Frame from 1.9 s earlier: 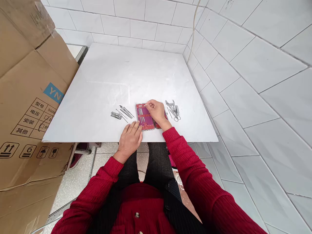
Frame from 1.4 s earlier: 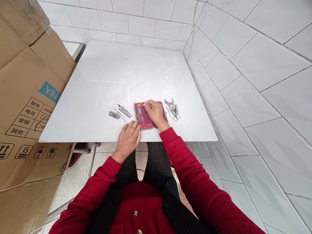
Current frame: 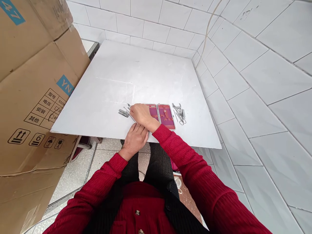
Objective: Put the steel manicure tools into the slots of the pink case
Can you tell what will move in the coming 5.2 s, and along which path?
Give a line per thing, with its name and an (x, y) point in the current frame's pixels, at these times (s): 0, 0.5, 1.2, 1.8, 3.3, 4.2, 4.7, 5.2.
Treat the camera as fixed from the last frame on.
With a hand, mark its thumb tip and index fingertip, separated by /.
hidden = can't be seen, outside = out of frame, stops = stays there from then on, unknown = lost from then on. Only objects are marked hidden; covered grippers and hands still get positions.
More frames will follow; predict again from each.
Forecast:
thin steel manicure stick: (131, 111) (130, 111) (152, 104) (150, 108) hidden hidden hidden hidden
thin steel blackhead needle: (130, 114) (130, 114) (130, 114) (130, 114) (131, 114) (153, 107) (152, 109) (152, 113)
right hand: (133, 111)/(132, 114) (131, 114)/(128, 112) (152, 108)/(150, 105) (152, 109)/(148, 100) (133, 114)/(131, 114) (155, 109)/(150, 101) (153, 109)/(148, 104) (154, 108)/(149, 107)

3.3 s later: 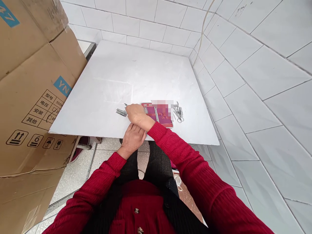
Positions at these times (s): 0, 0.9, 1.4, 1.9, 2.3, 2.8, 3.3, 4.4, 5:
thin steel blackhead needle: (128, 113) (150, 106) (149, 108) (149, 112) hidden hidden hidden hidden hidden
short steel cuticle tool: (134, 109) (134, 109) (134, 109) (134, 109) (134, 109) hidden hidden (135, 106) (150, 104)
left hand: (145, 131)/(145, 131) (144, 131)/(147, 125) (144, 131)/(147, 125) (144, 131)/(147, 125) (144, 131)/(147, 125) (144, 130)/(145, 130) (144, 131)/(144, 132) (144, 131)/(147, 125) (144, 131)/(147, 125)
right hand: (131, 114)/(128, 114) (152, 108)/(147, 100) (151, 108)/(146, 103) (151, 107)/(146, 106) (149, 107)/(145, 106) (132, 111)/(132, 112) (127, 113)/(128, 113) (137, 105)/(135, 108) (151, 105)/(149, 97)

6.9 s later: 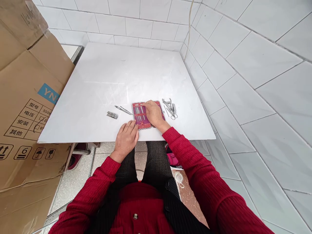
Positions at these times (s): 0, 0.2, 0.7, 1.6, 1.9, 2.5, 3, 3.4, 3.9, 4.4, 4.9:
flat steel cuticle pusher: (126, 110) (126, 110) (126, 110) (126, 110) (126, 110) (126, 110) (134, 106) (143, 106) (145, 106) (142, 112) (144, 113)
left hand: (137, 132)/(139, 126) (137, 132)/(139, 126) (137, 132)/(139, 126) (137, 133)/(140, 125) (137, 133)/(140, 126) (137, 133)/(140, 125) (137, 133)/(140, 125) (136, 132)/(139, 126) (137, 132)/(140, 125) (141, 124)/(139, 122) (145, 123)/(145, 125)
right hand: (147, 107)/(141, 106) (147, 107)/(141, 106) (143, 108)/(144, 110) (143, 107)/(143, 107) (133, 108)/(132, 110) (127, 111)/(127, 111) (136, 106)/(136, 107) (143, 107)/(140, 98) (143, 106)/(146, 98) (141, 112)/(141, 105) (144, 117)/(142, 109)

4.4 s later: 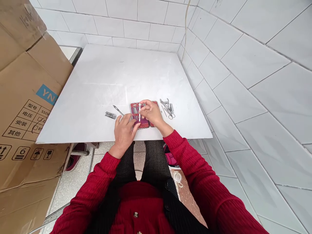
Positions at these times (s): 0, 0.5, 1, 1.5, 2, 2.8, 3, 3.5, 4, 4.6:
left hand: (139, 124)/(137, 122) (143, 123)/(143, 125) (142, 123)/(144, 124) (137, 130)/(140, 128) stops
right hand: (138, 112)/(139, 105) (142, 117)/(140, 109) (140, 114)/(142, 115) (143, 105)/(143, 101) (141, 102)/(141, 99) (145, 101)/(140, 101) (145, 103)/(139, 103) (144, 105)/(139, 107) (134, 105)/(134, 106) (119, 112)/(120, 111)

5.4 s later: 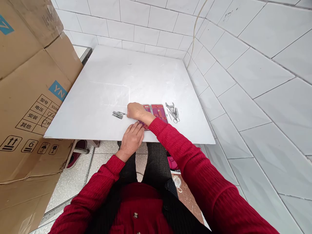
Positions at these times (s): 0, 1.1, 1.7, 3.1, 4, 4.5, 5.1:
pointed steel nail file: (126, 114) (151, 105) (150, 103) (150, 113) hidden hidden hidden
left hand: (142, 133)/(146, 128) (142, 132)/(146, 128) (142, 132)/(146, 128) (143, 132)/(146, 128) (142, 133)/(145, 131) (143, 134)/(143, 134) (143, 134)/(143, 134)
right hand: (130, 116)/(128, 113) (151, 107)/(149, 96) (151, 107)/(146, 96) (153, 104)/(146, 105) (124, 115)/(123, 116) (120, 115)/(120, 116) (119, 116)/(119, 117)

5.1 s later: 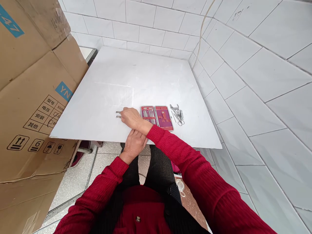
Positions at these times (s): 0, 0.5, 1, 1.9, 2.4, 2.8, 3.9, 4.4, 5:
small steel nail clipper: (121, 118) (126, 118) (128, 119) (131, 117) (152, 123) (154, 127) (151, 129) hidden hidden
left hand: (146, 136)/(147, 136) (146, 135)/(148, 134) (146, 135)/(147, 135) (146, 135)/(148, 132) (146, 135)/(149, 130) (146, 135)/(150, 130) (146, 135)/(149, 128) (146, 135)/(150, 129) (146, 135)/(148, 133)
right hand: (123, 117)/(123, 118) (129, 119)/(129, 118) (131, 117)/(130, 119) (134, 118)/(132, 116) (156, 125)/(154, 123) (158, 129)/(156, 128) (151, 130)/(148, 129) (142, 120)/(141, 122) (125, 112)/(123, 113)

